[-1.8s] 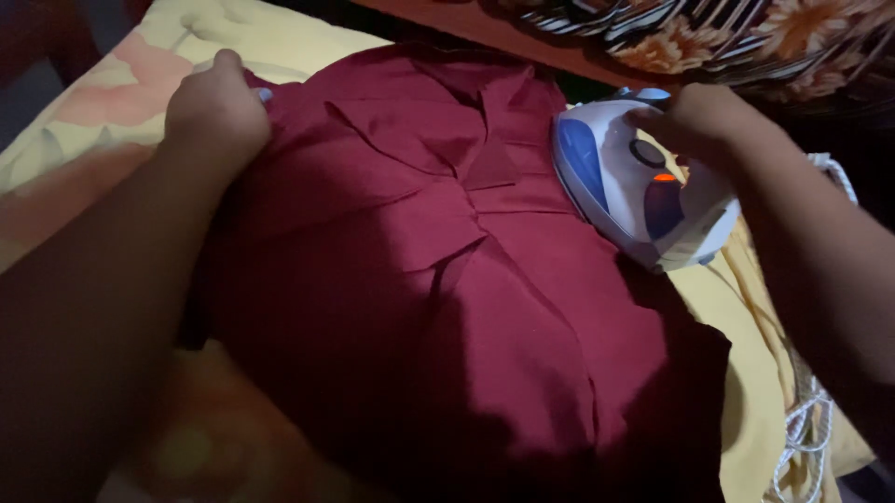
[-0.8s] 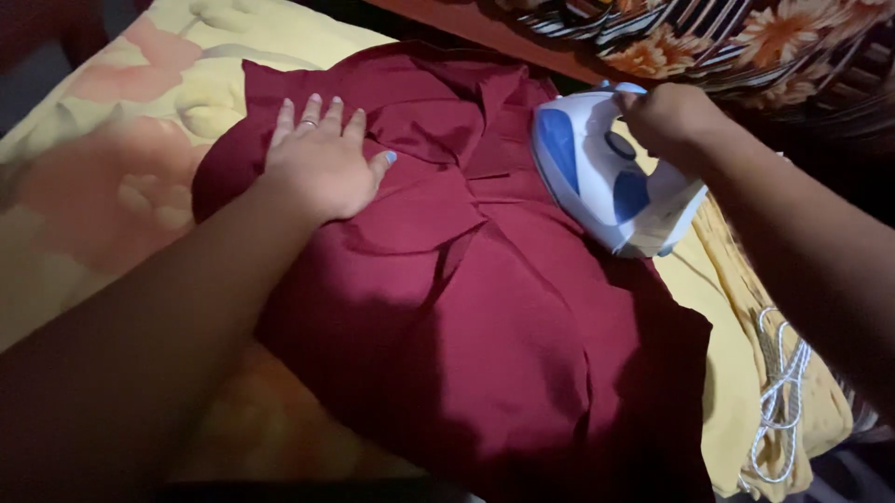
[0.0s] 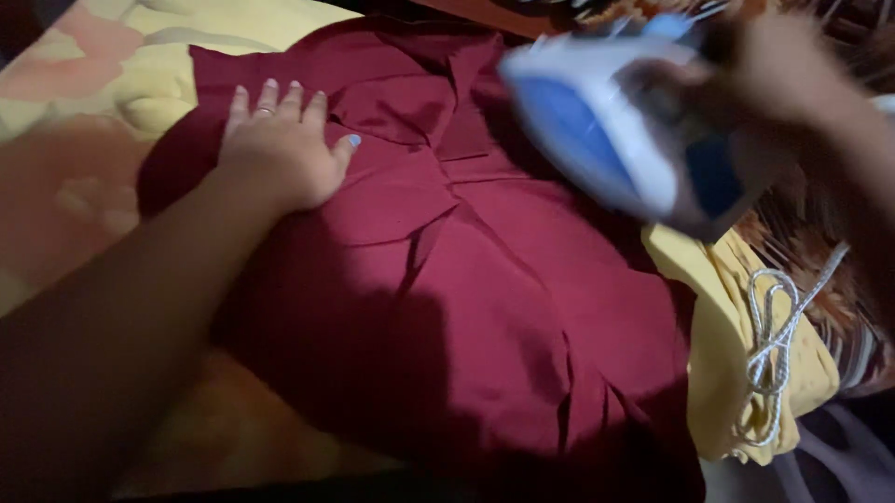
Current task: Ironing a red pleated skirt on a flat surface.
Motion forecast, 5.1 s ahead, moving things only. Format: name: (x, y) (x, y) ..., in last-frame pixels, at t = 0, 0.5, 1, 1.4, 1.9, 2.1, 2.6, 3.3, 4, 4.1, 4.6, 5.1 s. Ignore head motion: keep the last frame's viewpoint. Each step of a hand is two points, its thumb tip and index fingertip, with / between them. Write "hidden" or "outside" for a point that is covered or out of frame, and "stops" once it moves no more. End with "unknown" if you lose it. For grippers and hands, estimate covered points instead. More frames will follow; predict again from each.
white and blue steam iron: (636, 133) (663, 174) (671, 207) (757, 178) (627, 180) (599, 186) (683, 140) (600, 144) (651, 108) (664, 126) (632, 263) (641, 286)
red pleated skirt: (427, 251) (408, 259) (410, 255) (411, 258) (417, 253) (419, 255) (421, 256) (425, 254) (419, 247) (415, 253) (401, 259) (408, 268)
left hand: (351, 138)/(316, 87) (343, 138)/(310, 85) (340, 137)/(313, 86) (345, 135)/(319, 88) (340, 136)/(312, 87) (344, 135)/(317, 87) (342, 136)/(310, 88) (336, 131)/(304, 81) (330, 133)/(302, 88) (331, 133)/(302, 88) (331, 133)/(303, 85) (400, 191)/(391, 172)
right hand: (668, 76)/(704, 26) (687, 131)/(707, 46) (690, 182)/(721, 130) (786, 161)/(799, 116) (629, 124)/(650, 88) (600, 128)/(646, 132) (695, 82)/(704, 65) (592, 78)/(636, 112) (676, 39)/(698, 8) (701, 47)/(716, 20) (656, 223)/(681, 178) (646, 256)/(658, 212)

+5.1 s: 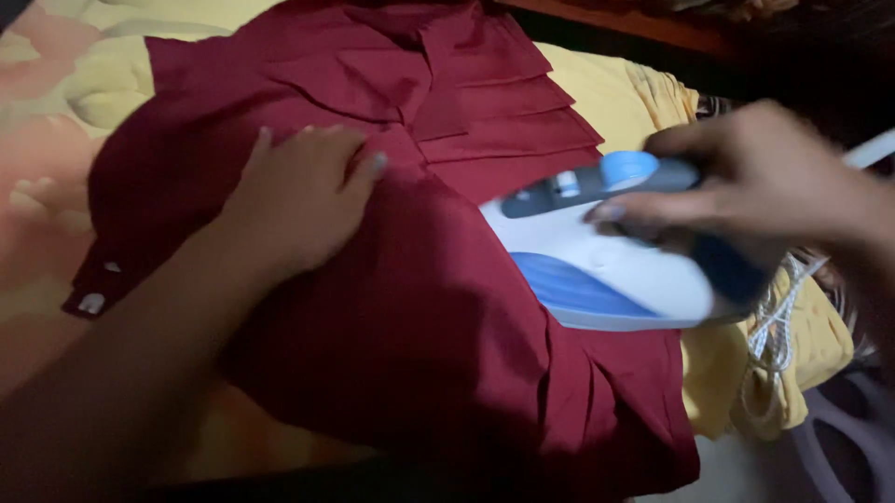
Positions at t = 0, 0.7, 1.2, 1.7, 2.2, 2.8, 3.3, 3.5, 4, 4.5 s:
white and blue steam iron: (629, 251) (645, 266) (675, 261) (658, 231) (603, 252) (635, 258) (647, 259) (711, 258) (621, 259) (743, 213)
left hand: (377, 165)/(369, 146) (369, 186)/(360, 149) (367, 177)/(357, 147) (369, 182)/(359, 147) (364, 167)/(359, 145) (367, 174)/(358, 145) (372, 183)/(359, 148) (370, 184)/(356, 150) (377, 176)/(365, 145) (301, 172)/(239, 105)
right hand: (633, 220)/(646, 175) (620, 228)/(678, 186) (665, 226)/(734, 185) (651, 195)/(700, 166) (569, 238)/(640, 202) (611, 233)/(682, 205) (633, 231)/(702, 200) (707, 220)/(768, 183) (585, 237)/(655, 208) (722, 163)/(739, 153)

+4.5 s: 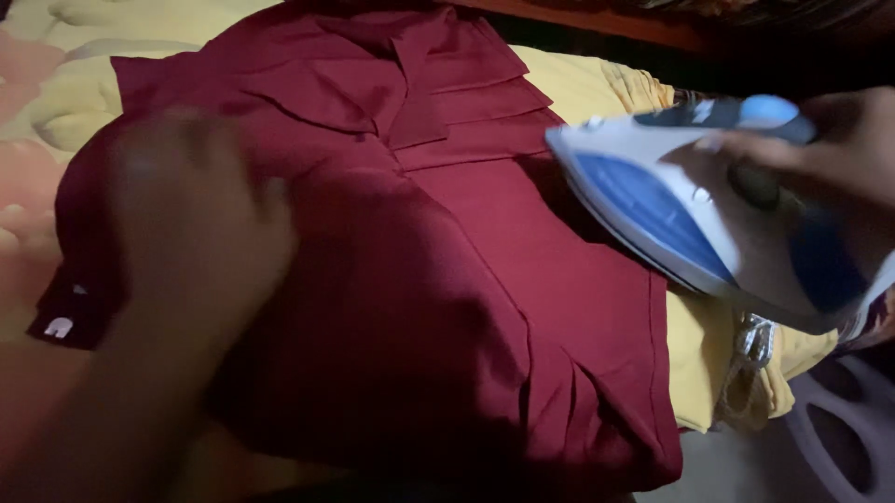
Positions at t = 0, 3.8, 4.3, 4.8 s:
white and blue steam iron: (720, 210) (807, 210) (798, 205) (474, 58)
red pleated skirt: (371, 251) hidden (438, 227) (402, 238)
right hand: (697, 161)/(713, 151) (884, 135)/outside (838, 135)/(894, 101) outside

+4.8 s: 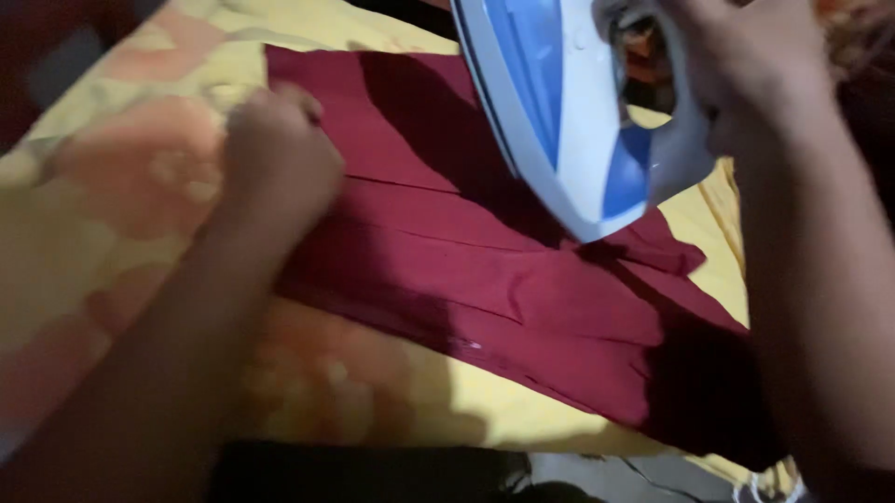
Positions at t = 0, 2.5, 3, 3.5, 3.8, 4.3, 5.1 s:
white and blue steam iron: (587, 98) hidden hidden hidden (830, 346) (816, 385) (798, 401)
red pleated skirt: (475, 245) (438, 223) (482, 258) (478, 263) (481, 264) (483, 268) (482, 274)
left hand: (306, 128)/(313, 115) (579, 194)/(581, 177) (555, 165)/(545, 143) (545, 123)/(541, 83) (553, 148)/(538, 125) (620, 145)/(614, 136) (598, 184)/(612, 170)

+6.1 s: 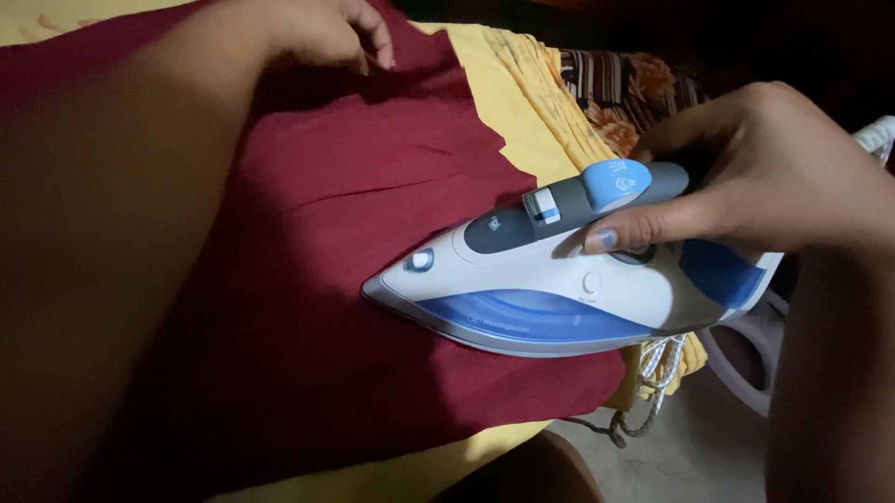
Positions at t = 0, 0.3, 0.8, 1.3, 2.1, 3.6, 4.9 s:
white and blue steam iron: (580, 272) (572, 277) (602, 249) (656, 254) (265, 166) outside outside
red pleated skirt: (294, 251) (293, 252) (299, 234) (320, 235) (254, 266) (228, 310) (236, 295)
left hand: (370, 70)/(383, 61) (333, 43)/(317, 20) (383, 73)/(383, 59) (479, 162)/(485, 130) outside outside outside
right hand: (610, 243)/(660, 169) (606, 249)/(650, 172) (645, 216)/(689, 149) (698, 206)/(734, 131) (241, 78)/(317, 38) outside/(51, 111) outside/(36, 88)

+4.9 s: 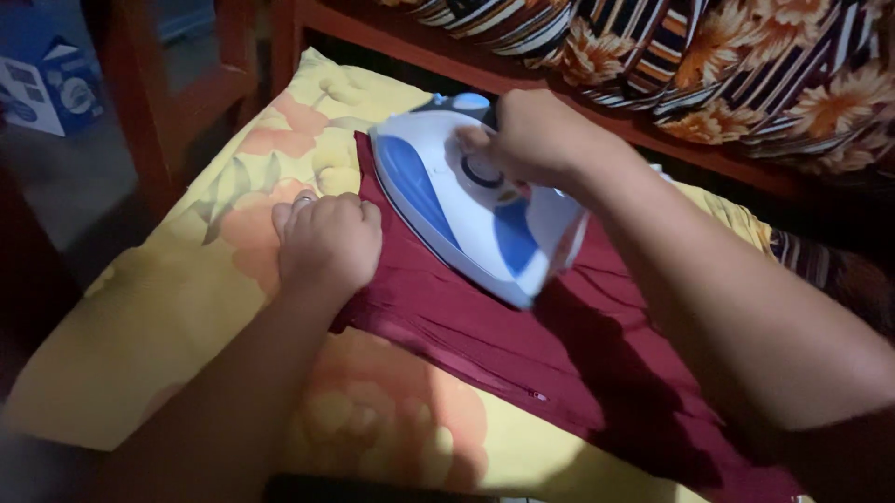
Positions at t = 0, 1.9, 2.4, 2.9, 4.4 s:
white and blue steam iron: (475, 196) hidden hidden (756, 171) (648, 235)
red pleated skirt: (531, 314) (524, 273) (483, 269) (505, 278) (553, 301)
left hand: (366, 205)/(356, 227) (732, 393)/(747, 373) (680, 327)/(686, 321) (783, 443)/(754, 373) (478, 208)/(483, 218)

